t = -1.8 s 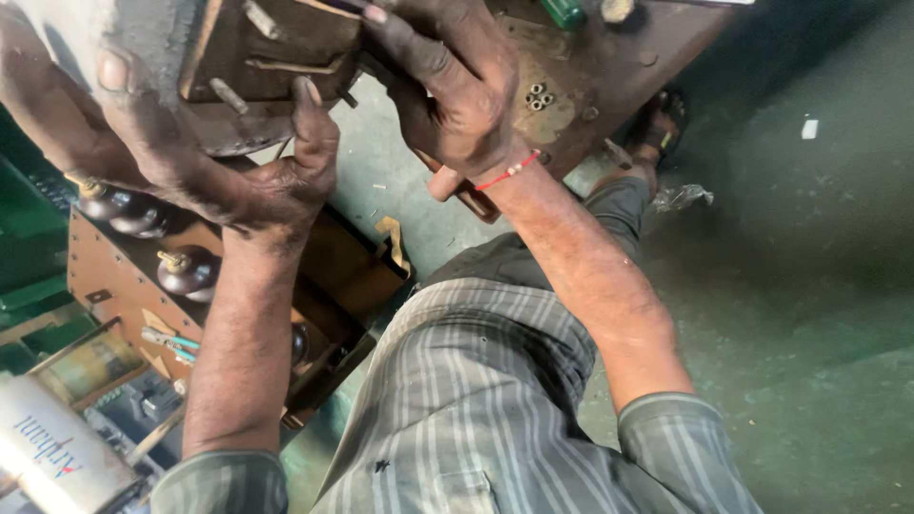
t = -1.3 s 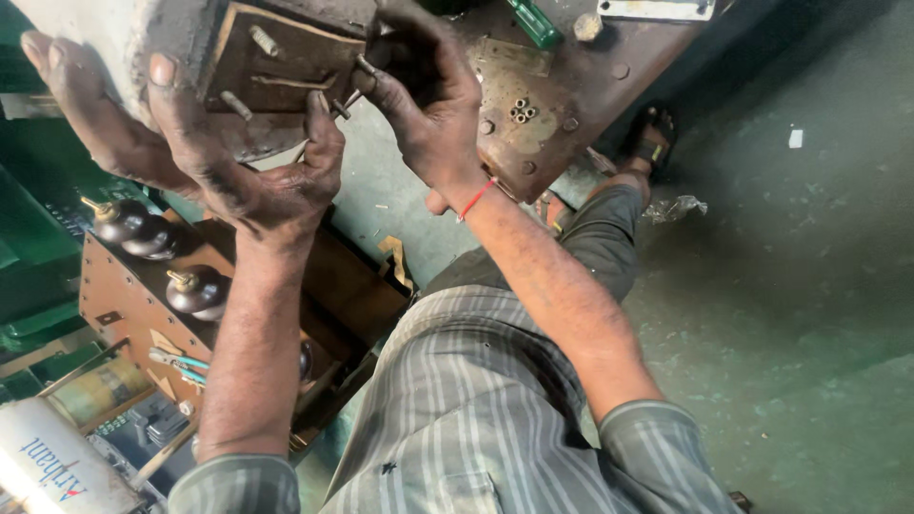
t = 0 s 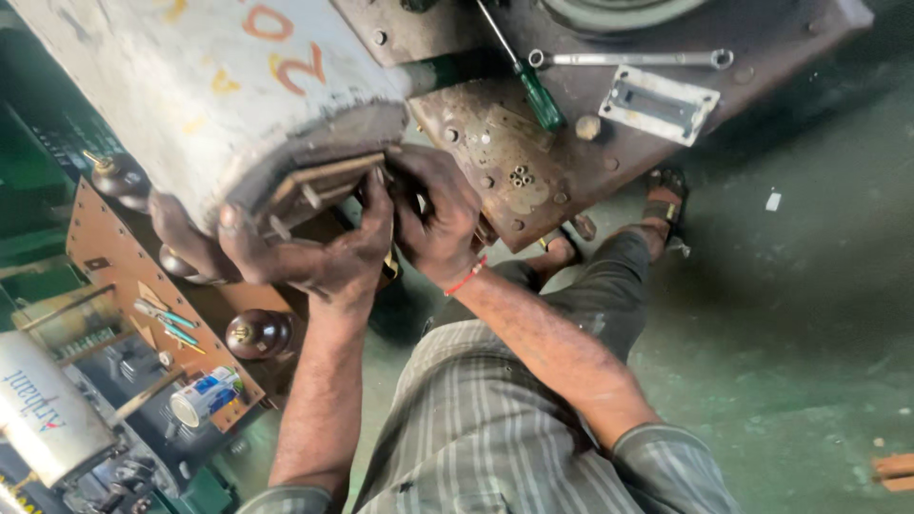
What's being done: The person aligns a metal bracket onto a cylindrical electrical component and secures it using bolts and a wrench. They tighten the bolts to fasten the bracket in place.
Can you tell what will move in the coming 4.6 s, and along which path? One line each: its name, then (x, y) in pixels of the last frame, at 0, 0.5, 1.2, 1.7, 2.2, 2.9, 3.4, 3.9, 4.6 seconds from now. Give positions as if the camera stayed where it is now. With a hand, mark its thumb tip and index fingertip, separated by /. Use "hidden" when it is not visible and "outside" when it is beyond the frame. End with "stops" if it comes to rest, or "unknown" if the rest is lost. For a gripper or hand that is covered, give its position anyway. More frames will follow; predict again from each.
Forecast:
silver slotted metal bracket: (658, 104) (658, 104) (658, 104) (658, 104) (658, 104) (669, 93) (663, 163) (510, 303) (459, 271)
brown cork gasket: (328, 181) (327, 185) (307, 183) (322, 181) (356, 175) (340, 161) stops
left hand: (370, 169)/(234, 212) (382, 178)/(266, 232) (384, 190)/(257, 233) (374, 198)/(246, 231) (391, 186)/(364, 177) (379, 163)/(233, 190) (388, 181)/(204, 168) (460, 275)/(483, 238) (410, 258)/(432, 260)
right hand: (398, 176)/(397, 155) (407, 183)/(417, 173) (411, 159)/(417, 141) (409, 167)/(423, 162) (423, 167)/(429, 159) (664, 105)/(702, 14) (648, 181)/(719, 126) (490, 341)/(558, 315) (426, 296)/(459, 256)

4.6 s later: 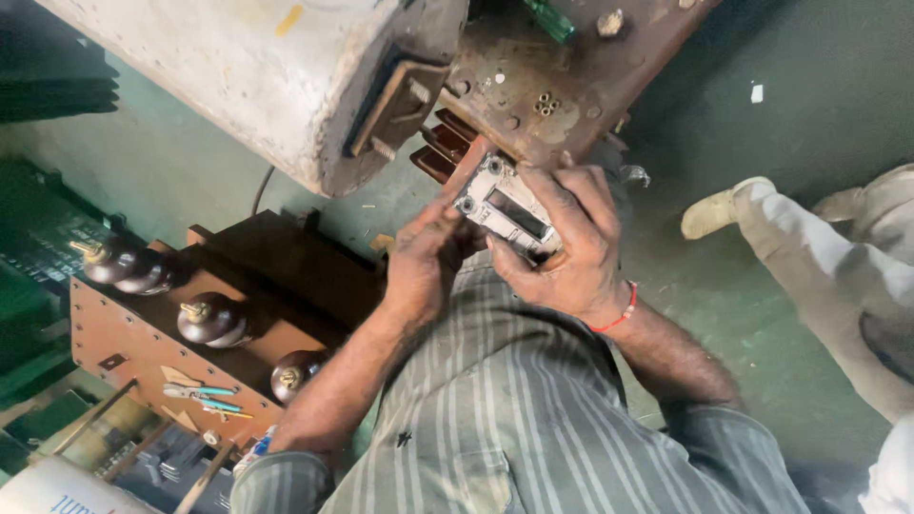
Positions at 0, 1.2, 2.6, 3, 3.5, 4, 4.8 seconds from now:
silver slotted metal bracket: (511, 211) (508, 235) (440, 145) (469, 139) (449, 140) (470, 142) (486, 133)
left hand: (455, 218)/(475, 215) (438, 261)/(411, 216) (386, 185)/(418, 57) (424, 178)/(461, 60) (409, 171)/(438, 62) (442, 171)/(489, 72) (435, 166)/(501, 64)
right hand: (497, 235)/(529, 170) (495, 252)/(590, 204) (460, 213)/(596, 105) (698, 297)/(734, 177) (702, 276)/(733, 185) (729, 197)/(839, 45) (609, 184)/(614, 182)

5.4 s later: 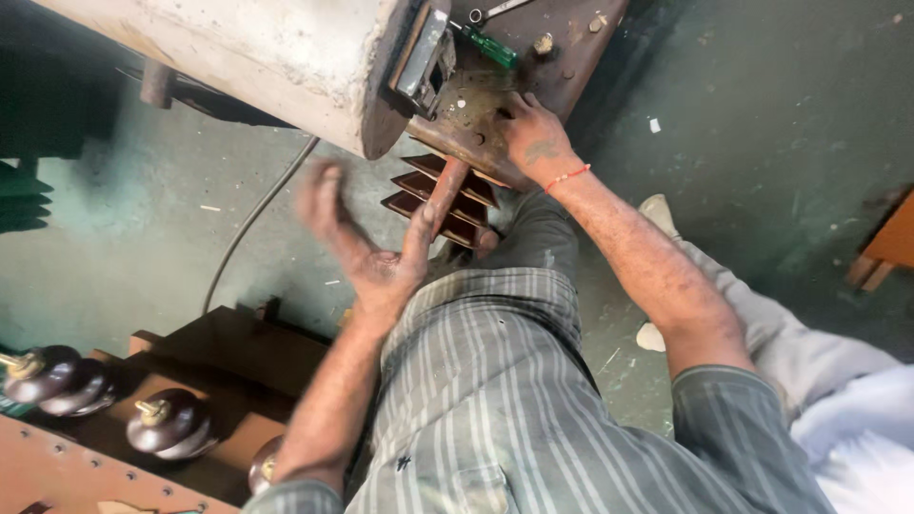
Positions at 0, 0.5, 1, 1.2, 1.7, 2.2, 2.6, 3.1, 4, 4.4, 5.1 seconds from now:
small steel hex nut: hidden hidden hidden (504, 130) (513, 130) (492, 74) (477, 54) (485, 60) hidden hidden (480, 48)
left hand: (428, 202)/(349, 175) (444, 194)/(453, 188) (462, 148)/(482, 140) (464, 142)/(489, 134) (439, 161)/(460, 168) (420, 140)/(456, 114) (453, 141)/(495, 127) (460, 138)/(495, 137) (478, 145)/(498, 132) (474, 141)/(494, 126) (477, 141)/(493, 134)
right hand: (496, 124)/(479, 115) (479, 131)/(461, 116) (479, 116)/(487, 100) (484, 136)/(487, 122) (510, 143)/(509, 127) (497, 96)/(501, 63) (488, 70)/(499, 45) (496, 76)/(507, 51) (499, 9)/(509, 61) (479, 55)/(499, 48) (517, 33)/(503, 86)

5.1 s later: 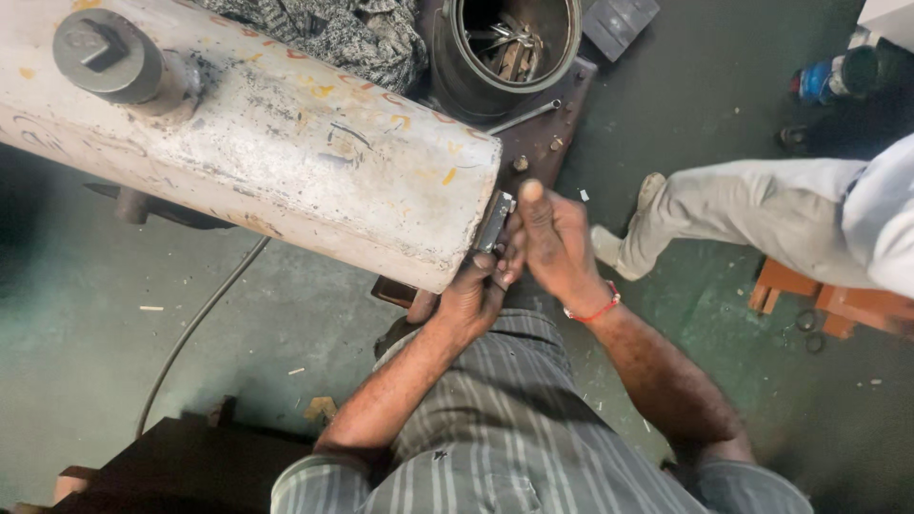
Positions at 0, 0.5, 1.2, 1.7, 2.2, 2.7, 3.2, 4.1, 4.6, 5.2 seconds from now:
small steel hex nut: hidden hidden hidden hidden (471, 302) (466, 301) (476, 305) (464, 260) (464, 256) (478, 264)
left hand: (492, 257)/(497, 247) (493, 259)/(497, 243) (485, 265)/(489, 250) (461, 244)/(481, 218) (425, 280)/(470, 254) (418, 283)/(453, 253) (424, 284)/(457, 256) (409, 298)/(426, 276) (422, 291)/(437, 275) (433, 294)/(448, 278)
right hand: (534, 192)/(519, 222) (511, 214)/(525, 199) (514, 213)/(520, 199) (515, 206)/(513, 214) (475, 310)/(478, 289) (473, 304)/(478, 291) (481, 303)/(481, 292) (475, 260)/(471, 252) (468, 266)/(474, 253) (478, 267)/(487, 257)

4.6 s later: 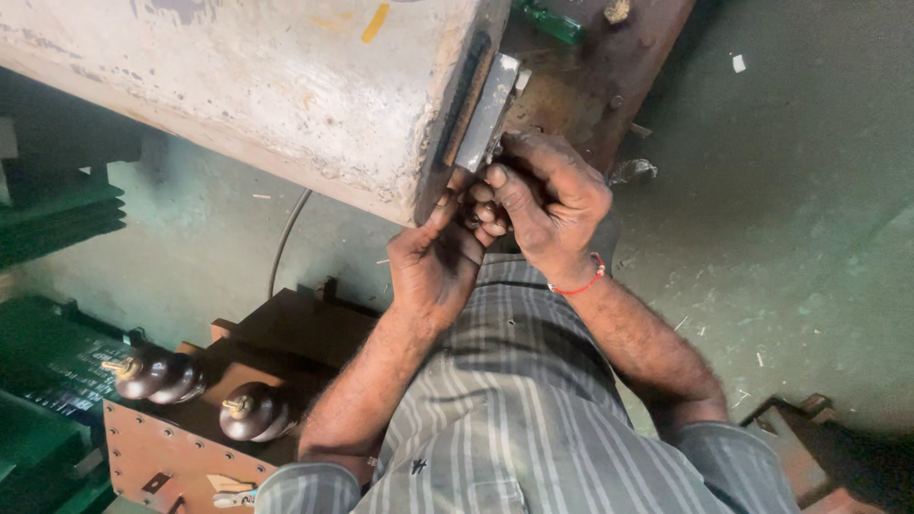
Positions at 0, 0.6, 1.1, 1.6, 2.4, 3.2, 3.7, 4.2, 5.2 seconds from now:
small steel hex nut: (497, 151) (515, 164) (522, 164) (513, 156) (525, 145) hidden hidden hidden (507, 134)
small steel hex nut: hidden hidden hidden (479, 212) hidden hidden hidden hidden (526, 106)
left hand: (438, 200)/(464, 177) (453, 204)/(478, 183) (455, 206)/(485, 187) (447, 199)/(475, 179) (452, 200)/(463, 181) (406, 232)/(421, 198) (390, 199)/(452, 171) (440, 218)/(513, 176) (436, 215)/(472, 213)
right hand: (503, 167)/(512, 147) (514, 169)/(529, 154) (519, 169)/(530, 156) (518, 154)/(520, 154) (517, 148)/(515, 141) (508, 176)/(516, 172) (510, 138)/(485, 160) (500, 256)/(509, 229) (536, 102)/(541, 85)

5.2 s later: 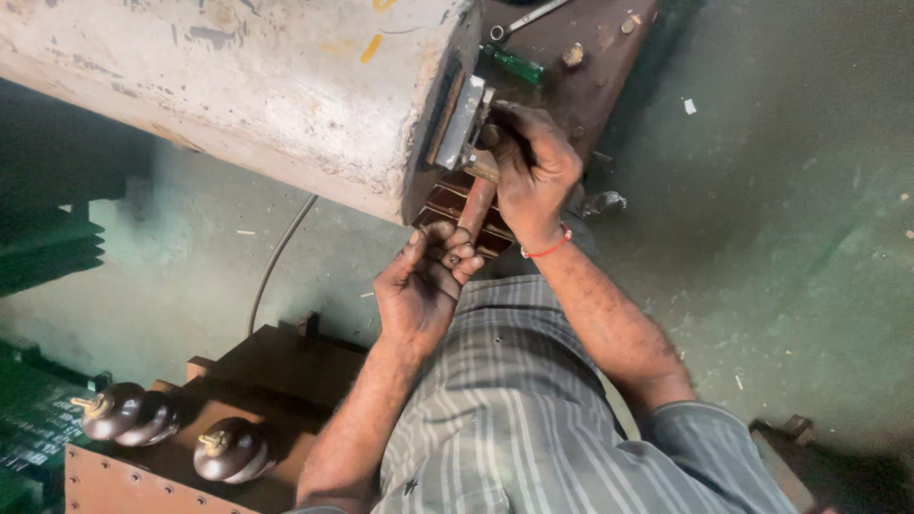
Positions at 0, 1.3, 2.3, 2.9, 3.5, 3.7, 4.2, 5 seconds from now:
small steel hex nut: (488, 131) (507, 118) (498, 96) hidden hidden hidden hidden hidden
small steel hex nut: (446, 254) hidden hidden (510, 229) (508, 137) stops
left hand: (411, 234)/(445, 232) (458, 203)/(484, 191) (470, 146)/(484, 154) (424, 242)/(470, 170) (438, 240)/(458, 191) (444, 239)/(462, 194) (447, 237)/(465, 200) (451, 228)/(476, 196)
right hand: (497, 128)/(500, 113) (502, 128)/(508, 107) (513, 97)/(484, 119) (519, 231)/(519, 212) (509, 147)/(526, 126) (511, 144)/(528, 123) (507, 151)/(530, 125) (547, 124)/(522, 128)

